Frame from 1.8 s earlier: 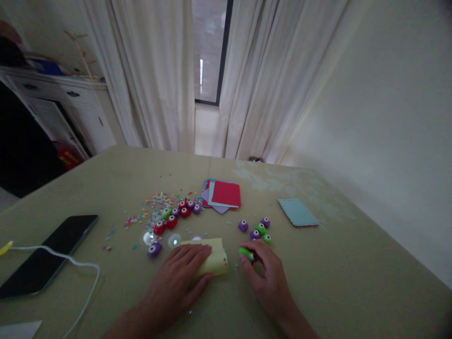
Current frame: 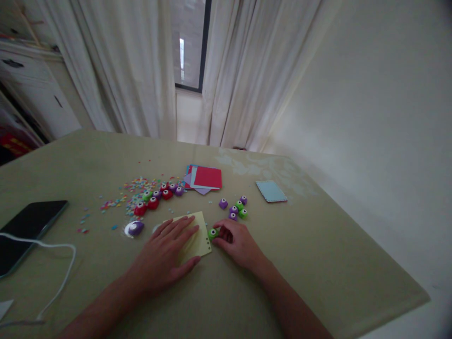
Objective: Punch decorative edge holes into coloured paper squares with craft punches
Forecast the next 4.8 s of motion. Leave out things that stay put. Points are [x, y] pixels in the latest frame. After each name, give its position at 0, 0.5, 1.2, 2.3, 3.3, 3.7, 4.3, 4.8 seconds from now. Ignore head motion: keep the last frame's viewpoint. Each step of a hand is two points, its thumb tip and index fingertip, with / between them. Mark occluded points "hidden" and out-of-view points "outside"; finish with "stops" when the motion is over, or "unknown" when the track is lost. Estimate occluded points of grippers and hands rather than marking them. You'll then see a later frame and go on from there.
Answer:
right hand: [214, 239]/[213, 230] [285, 190]/[286, 195] [212, 240]/[205, 231] [296, 200]/[307, 199] [210, 231]/[208, 227] [207, 234]/[205, 229] stops

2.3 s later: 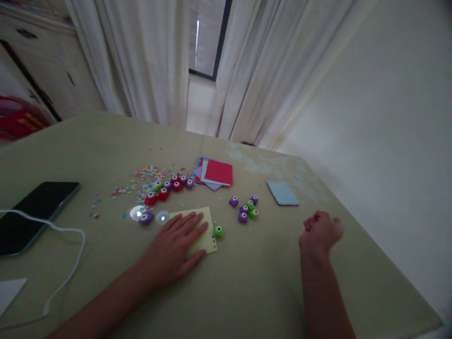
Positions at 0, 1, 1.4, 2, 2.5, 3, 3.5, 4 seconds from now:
right hand: [313, 207]/[325, 207] [220, 231]/[218, 226] [217, 233]/[215, 227] [215, 233]/[212, 227] [216, 233]/[212, 227] [216, 233]/[212, 227] [216, 232]/[212, 227] [212, 228]/[221, 227]

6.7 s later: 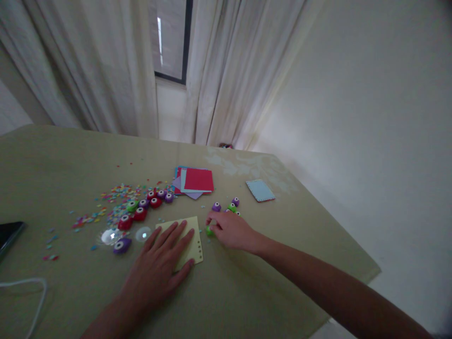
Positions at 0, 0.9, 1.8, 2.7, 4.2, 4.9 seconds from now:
yellow paper square: [189, 242] [184, 249] stops
green craft punch: [210, 231] [232, 225] stops
small purple craft punch: [169, 198] [201, 221] [196, 236] [194, 239] [195, 241] [201, 237]
left hand: [190, 258]/[195, 230] [185, 260]/[187, 231] [185, 260]/[184, 228] [187, 262]/[188, 232] stops
right hand: [213, 225]/[207, 222] [200, 224]/[199, 223] [199, 241]/[192, 232] [193, 237]/[198, 231] [192, 241]/[199, 234] [200, 232]/[205, 229]

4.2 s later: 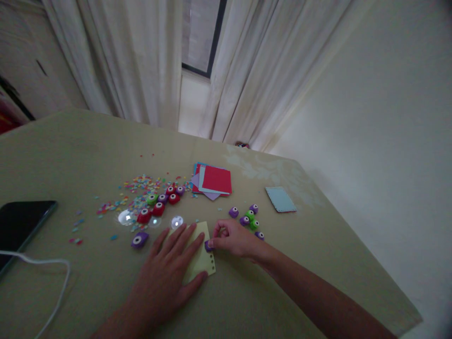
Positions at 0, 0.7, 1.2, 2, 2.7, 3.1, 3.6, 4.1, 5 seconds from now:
yellow paper square: [200, 254] [199, 253] [202, 264] [201, 256] [202, 261] stops
small purple craft punch: [209, 246] [216, 243] [237, 218] stops
small purple craft punch: [180, 190] [180, 190] [180, 190] [219, 239] [214, 245] [214, 247] stops
left hand: [201, 268]/[205, 237] [200, 266]/[203, 236] [201, 270]/[208, 239] [201, 270]/[207, 237] [203, 277]/[209, 239] [199, 273]/[209, 239] stops
right hand: [207, 245]/[214, 240] [216, 238]/[221, 235] [192, 206]/[184, 192] [219, 243]/[219, 236] [215, 249]/[213, 240] [218, 251]/[211, 243] [218, 254]/[211, 244] [217, 255]/[213, 240] [205, 252]/[221, 244]

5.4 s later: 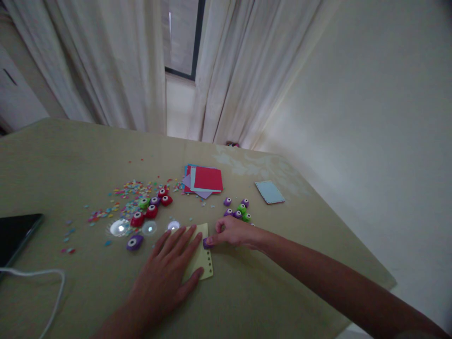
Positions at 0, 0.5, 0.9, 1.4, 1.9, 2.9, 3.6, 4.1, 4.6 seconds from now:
small purple craft punch: [208, 243] [225, 230] [238, 220] stops
red craft punch: [166, 201] [166, 201] [169, 201] [218, 234] [217, 237] [211, 243] stops
right hand: [202, 248]/[219, 237] [215, 220]/[212, 217] [171, 206]/[163, 199] [219, 236]/[215, 234] [217, 243]/[213, 232] [214, 248]/[209, 241] [213, 247]/[209, 240] [211, 236]/[217, 233] [205, 241]/[215, 236]

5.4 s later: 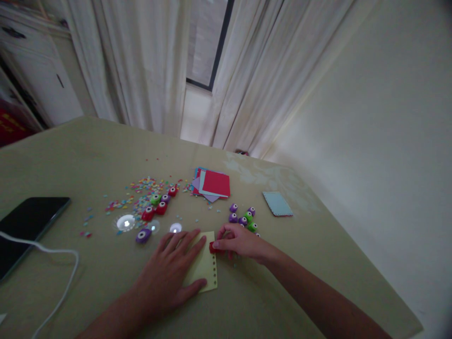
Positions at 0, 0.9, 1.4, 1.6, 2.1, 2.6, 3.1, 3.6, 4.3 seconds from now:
yellow paper square: [201, 264] [202, 263] [202, 261] [201, 261] [202, 261] [203, 262] [199, 277] [201, 263] [201, 262]
red craft punch: [214, 248] [214, 248] [214, 246] [214, 246] [216, 240] [231, 225] [243, 213] stops
larger purple craft punch: [143, 235] [143, 235] [143, 235] [143, 235] [143, 235] [143, 235] [141, 239] [226, 232] [218, 238]
right hand: [209, 246]/[218, 243] [211, 247]/[223, 248] [209, 248]/[224, 248] [210, 246]/[226, 244] [216, 240]/[217, 237] [232, 218]/[228, 209] [138, 248]/[135, 238] [222, 235]/[222, 228] [219, 247]/[216, 235]

